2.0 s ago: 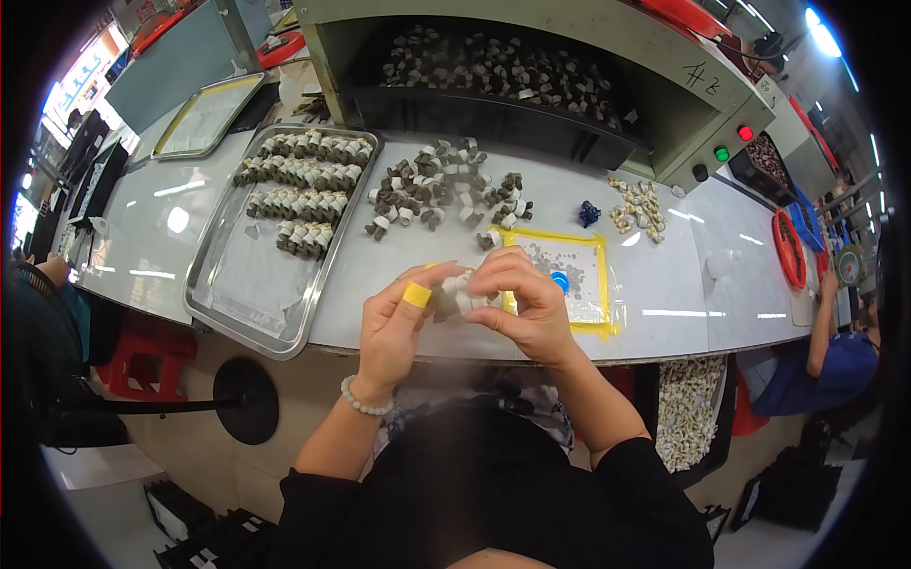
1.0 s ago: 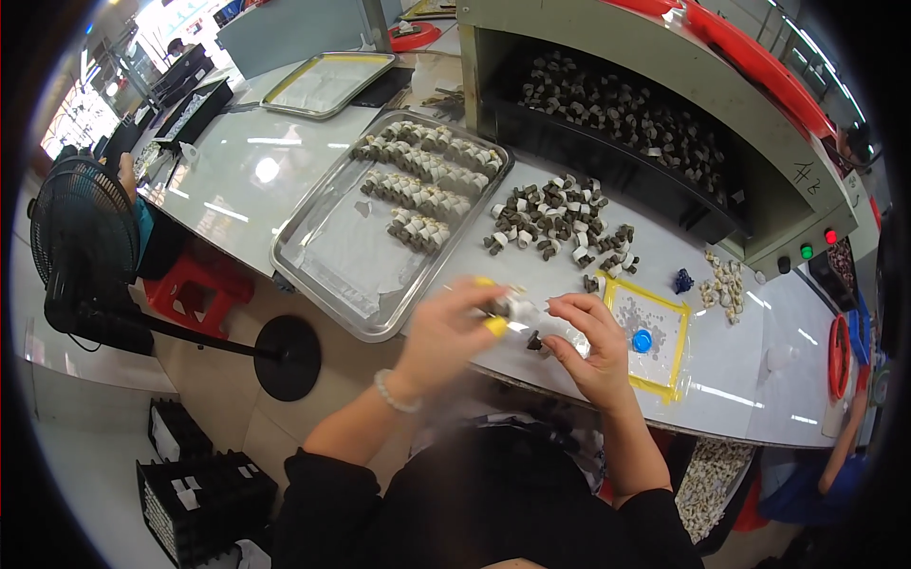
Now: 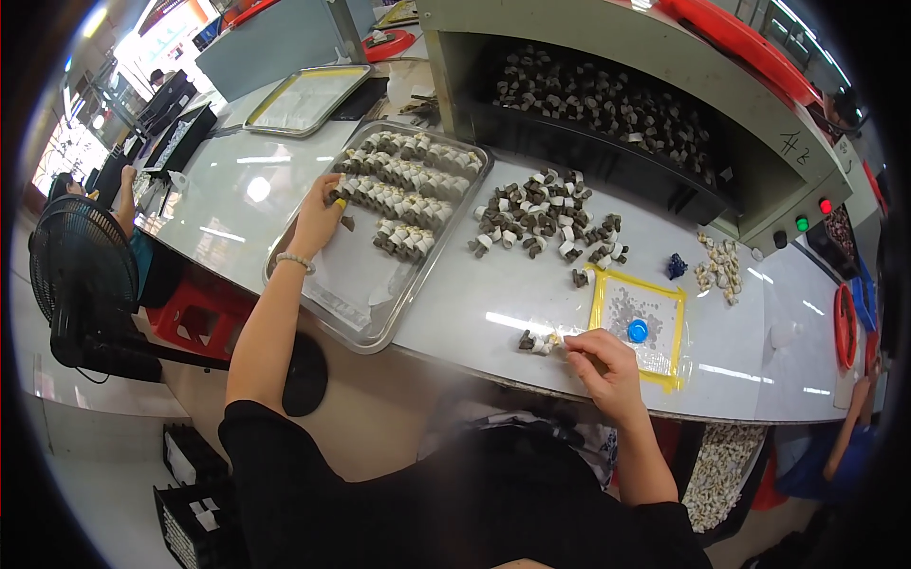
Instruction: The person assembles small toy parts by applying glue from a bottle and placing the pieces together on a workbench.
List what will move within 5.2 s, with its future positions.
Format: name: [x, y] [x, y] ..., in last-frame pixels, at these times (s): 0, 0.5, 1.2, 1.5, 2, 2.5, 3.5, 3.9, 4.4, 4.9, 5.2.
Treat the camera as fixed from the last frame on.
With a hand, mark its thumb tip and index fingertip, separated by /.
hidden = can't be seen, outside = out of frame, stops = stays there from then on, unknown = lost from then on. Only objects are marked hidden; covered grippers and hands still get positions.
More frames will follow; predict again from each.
white and olive figurine: [538, 343] [538, 343] [306, 184] [324, 183] stops
olive figurine legs with white waist: hidden hidden hidden hidden hidden [510, 294] [532, 309] [538, 302] [532, 303] [514, 317] [518, 322]
white and gold figurine torso: hidden hidden hidden hidden hidden [728, 295] [682, 324] [676, 321] [673, 323] [659, 333] [661, 338]
left hand: [339, 204]/[341, 180] [446, 279]/[457, 231] [313, 188]/[311, 174] [321, 185]/[324, 175] [456, 242]/[474, 199] [499, 299]/[511, 251] [530, 330]/[531, 306] [536, 320]/[541, 298] [533, 319]/[536, 294] [518, 331]/[521, 308] [520, 335]/[525, 312]
right hand: [572, 358]/[568, 342] [576, 353]/[570, 339] [578, 352]/[571, 340] [575, 354]/[569, 341] [603, 362]/[599, 347] [730, 307]/[734, 291] [687, 344]/[682, 325] [680, 325]/[677, 315] [674, 324]/[675, 320] [661, 345]/[663, 328] [662, 349]/[665, 332]

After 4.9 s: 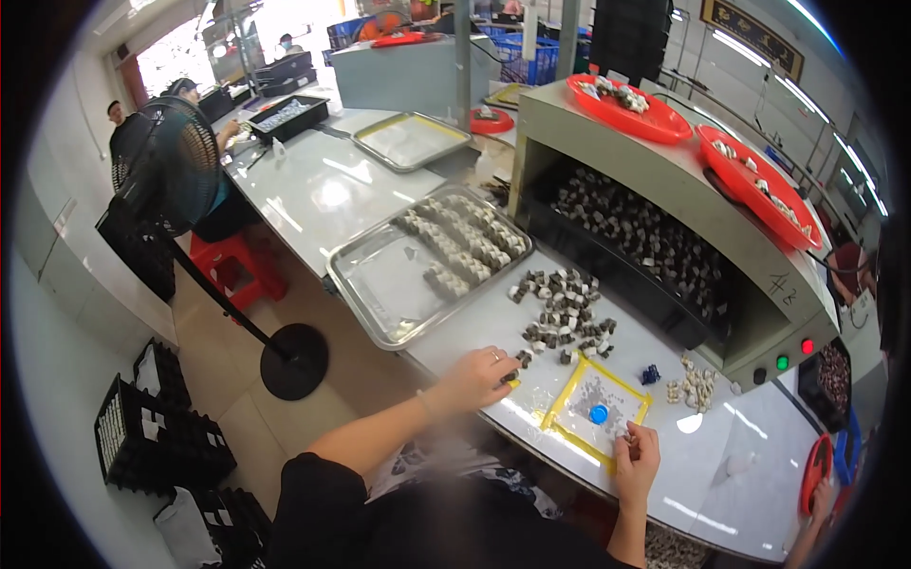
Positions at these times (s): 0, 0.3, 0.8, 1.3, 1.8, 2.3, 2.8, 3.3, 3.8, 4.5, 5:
olive figurine legs with white waist: [510, 374] [511, 377] [517, 380] [524, 383] [542, 398] [582, 412] [581, 417] [580, 425] [476, 355] [494, 349] [507, 345]
white and gold figurine torso: [623, 431] [624, 434] [624, 433] [615, 422] [604, 411] [607, 411] [598, 417] [593, 425] [487, 345] [502, 339] [513, 334]
olive figurine legs with white waist: hidden hidden hidden [532, 354] [532, 354] [532, 354] [532, 354] [532, 354] [532, 354] [550, 388] [564, 414]
white and gold figurine torso: hidden hidden hidden hidden hidden hidden hidden hidden [685, 395] [629, 424] [605, 411]
left hand: [509, 386]/[517, 368] [508, 388]/[519, 372] [511, 389]/[538, 370] [509, 391]/[520, 380] [534, 409]/[548, 393] [569, 421]/[578, 408] [568, 422]/[577, 412] [565, 432]/[574, 423] [463, 364]/[473, 350] [518, 368]/[530, 353] [560, 431]/[574, 408]
right hand: [622, 442]/[628, 428] [621, 445]/[628, 432] [623, 446]/[630, 432] [614, 435]/[618, 420] [604, 421]/[606, 409] [607, 424]/[611, 408] [595, 431]/[600, 412] [589, 442]/[592, 425] [681, 402]/[689, 398] [628, 437]/[635, 424] [606, 422]/[609, 408]

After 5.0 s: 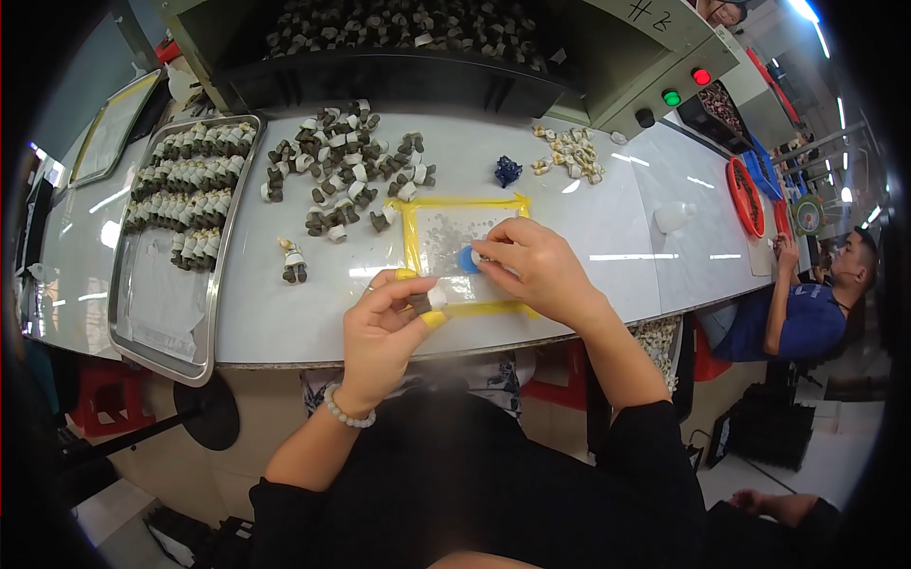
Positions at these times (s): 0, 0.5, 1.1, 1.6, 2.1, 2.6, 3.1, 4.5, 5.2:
olive figurine legs with white waist: [295, 270] [295, 270] [295, 270] [295, 270] [295, 270] [334, 279] [347, 281] [374, 287] [364, 309]
white and gold figurine torso: [290, 252] [290, 252] [290, 252] [290, 252] [290, 252] [343, 264] [359, 267] [391, 279] [380, 294]
olive figurine legs with white waist: [427, 300] [445, 289] [447, 290] [394, 301] [373, 308] [373, 308] [373, 308] [373, 308] [368, 323]
white and gold figurine torso: [477, 255] [482, 258] [465, 287] [405, 290] [396, 303] [396, 303] [396, 303] [396, 303] [388, 309]
white and gold figurine torso: hidden hidden hidden hidden [548, 180] [551, 231] [556, 230] [553, 229] [549, 227]
left hand: [440, 318]/[435, 279] [443, 309]/[438, 275] [442, 314]/[442, 281] [389, 323]/[396, 298] [309, 287]/[287, 258] [333, 296]/[334, 268] [344, 293]/[350, 262] [364, 310]/[370, 275] [374, 331]/[363, 292]
right hand: [487, 262]/[479, 244] [491, 269]/[481, 247] [476, 296]/[464, 273] [538, 188]/[538, 179] [548, 193]/[547, 175] [558, 240]/[552, 219] stops

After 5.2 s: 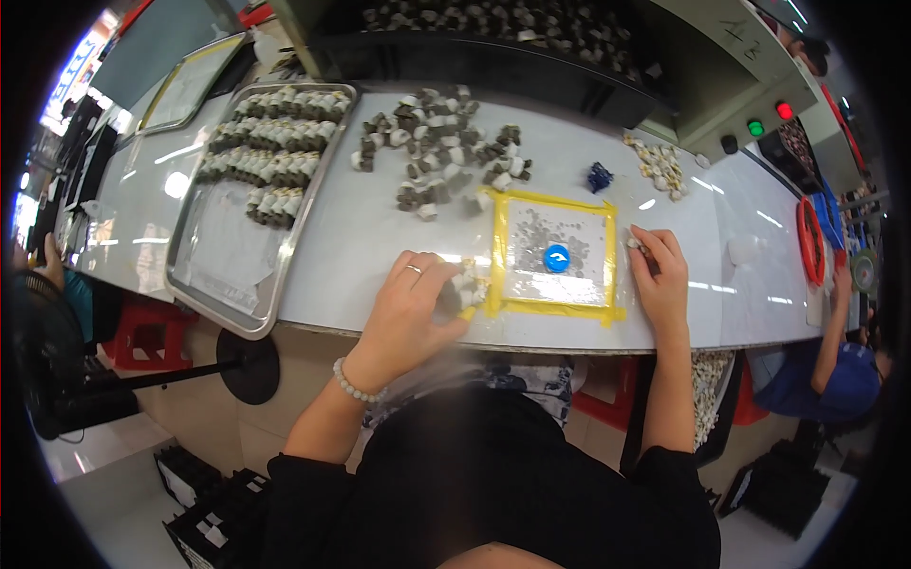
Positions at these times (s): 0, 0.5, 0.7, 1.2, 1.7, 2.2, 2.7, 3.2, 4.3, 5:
olive figurine legs with white waist: [448, 289] [221, 211] [230, 207] [239, 207] stops
white and gold figurine torso: [467, 277] [231, 198] [243, 194] stops
olive figurine legs with white waist: [453, 303] [233, 214] [242, 209] [252, 208] stops
white and gold figurine torso: [473, 293] [243, 199] [254, 195] stops
olive figurine legs with white waist: hidden hidden hidden hidden [441, 232] [470, 275] [519, 283] [529, 288] hidden [376, 267]
white and gold figurine torso: [633, 242] [637, 244] [638, 245] [609, 269] [592, 269] [567, 258] [569, 261] [547, 287] hidden [392, 248]
olive figurine legs with white waist: hidden hidden hidden hidden [449, 204] [449, 204] [449, 204] [449, 204] [449, 204] [472, 256]
white and gold figurine torso: hidden hidden hidden hidden hidden hidden hidden hidden [659, 217] [607, 268]
left hand: [451, 313]/[449, 272] [242, 213]/[225, 200] [248, 206]/[236, 194] [364, 233]/[363, 193] [421, 244]/[428, 223] [455, 290]/[467, 262] [515, 296]/[516, 271] [516, 295]/[520, 277] [423, 238]/[427, 201] [460, 265]/[467, 231]

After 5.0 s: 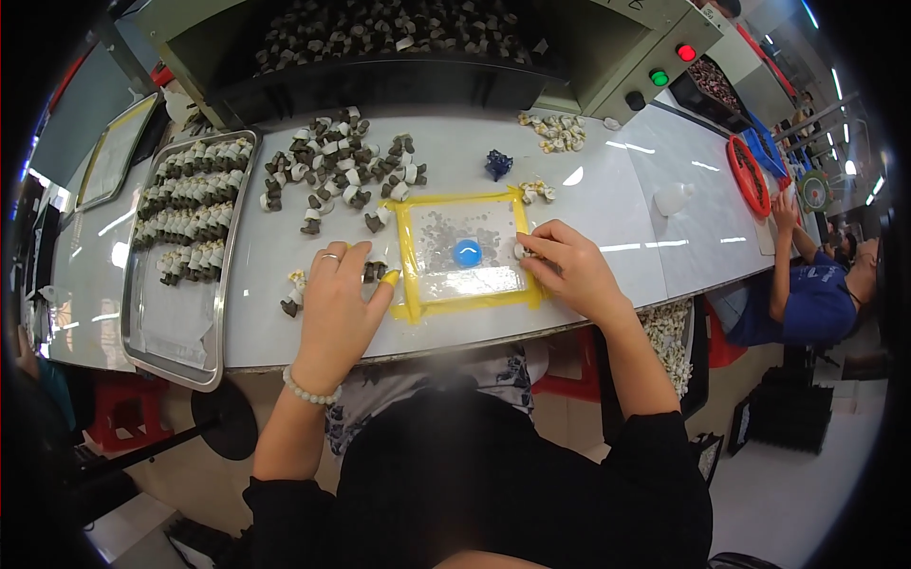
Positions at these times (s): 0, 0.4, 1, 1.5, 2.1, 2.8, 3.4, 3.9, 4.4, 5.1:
olive figurine legs with white waist: [376, 272] [399, 279] [436, 281] [440, 286] [450, 299] [326, 302] [324, 306] stops
white and gold figurine torso: [521, 250] [484, 253] [476, 251] [462, 276] [465, 295] [337, 287] [339, 292] stops
olive figurine legs with white waist: [379, 218] [379, 218] [379, 218] [379, 218] [379, 218] [379, 218] [407, 254] [430, 283] [437, 284] [447, 282]
white and gold figurine torso: hidden hidden hidden hidden hidden [549, 193] [516, 252] [502, 246] [472, 252] [471, 272]
left hand: [370, 283]/[368, 249] [401, 298]/[400, 264] [435, 302]/[427, 271] [437, 306]/[434, 275] [437, 317]/[439, 291] [325, 319]/[325, 292] [383, 241]/[383, 214] [429, 294]/[427, 270] stops
right hand: [530, 262]/[520, 242] [494, 260]/[483, 241] [484, 262]/[472, 241] [472, 287]/[457, 260] [478, 301]/[461, 281] [552, 198]/[547, 181] [525, 266]/[521, 244] [516, 252]/[503, 236] [485, 257]/[473, 243] [483, 279]/[467, 253]

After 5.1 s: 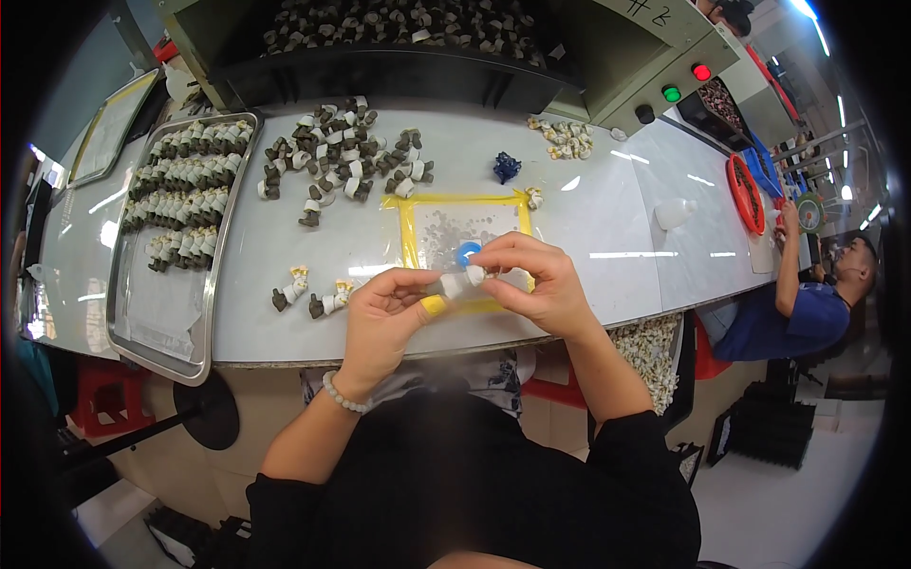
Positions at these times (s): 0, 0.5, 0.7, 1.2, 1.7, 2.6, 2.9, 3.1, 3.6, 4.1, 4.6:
olive figurine legs with white waist: [282, 297] [282, 297] [282, 297] [282, 297] [282, 297] [282, 297] [282, 297] [282, 297] [282, 297] [285, 289] [286, 274]
olive figurine legs with white waist: [450, 284] [450, 294] [433, 332] [379, 321] [327, 309] stops
white and gold figurine torso: [474, 275] [466, 290] [445, 319] [335, 285] stops
olive figurine legs with white waist: [309, 213] [309, 213] [309, 213] [309, 213] [325, 218] [438, 288] [444, 287] [442, 289] [442, 309] [348, 322] [342, 322]
white and gold figurine torso: [534, 198] [534, 198] [534, 198] [538, 208] [510, 246] [479, 263] [468, 280] [461, 285] [460, 305] [362, 308] [355, 310]
left hand: [434, 298]/[433, 275] [439, 307]/[442, 287] [428, 341]/[428, 319] [324, 297]/[312, 267] [335, 237]/[325, 213] [433, 301]/[433, 272] [431, 300]/[432, 276] [431, 300]/[434, 277] [431, 318]/[436, 292] [280, 308]/[287, 270] [271, 287]/[285, 260]
right hand: [487, 284]/[473, 256] [479, 300]/[466, 278] [518, 255]/[504, 237] [552, 219]/[541, 200] [522, 257]/[510, 239] [493, 273]/[477, 248] [481, 289]/[466, 261] [476, 293]/[461, 268] [472, 312]/[460, 289] [391, 312]/[372, 301] [380, 309]/[359, 300]

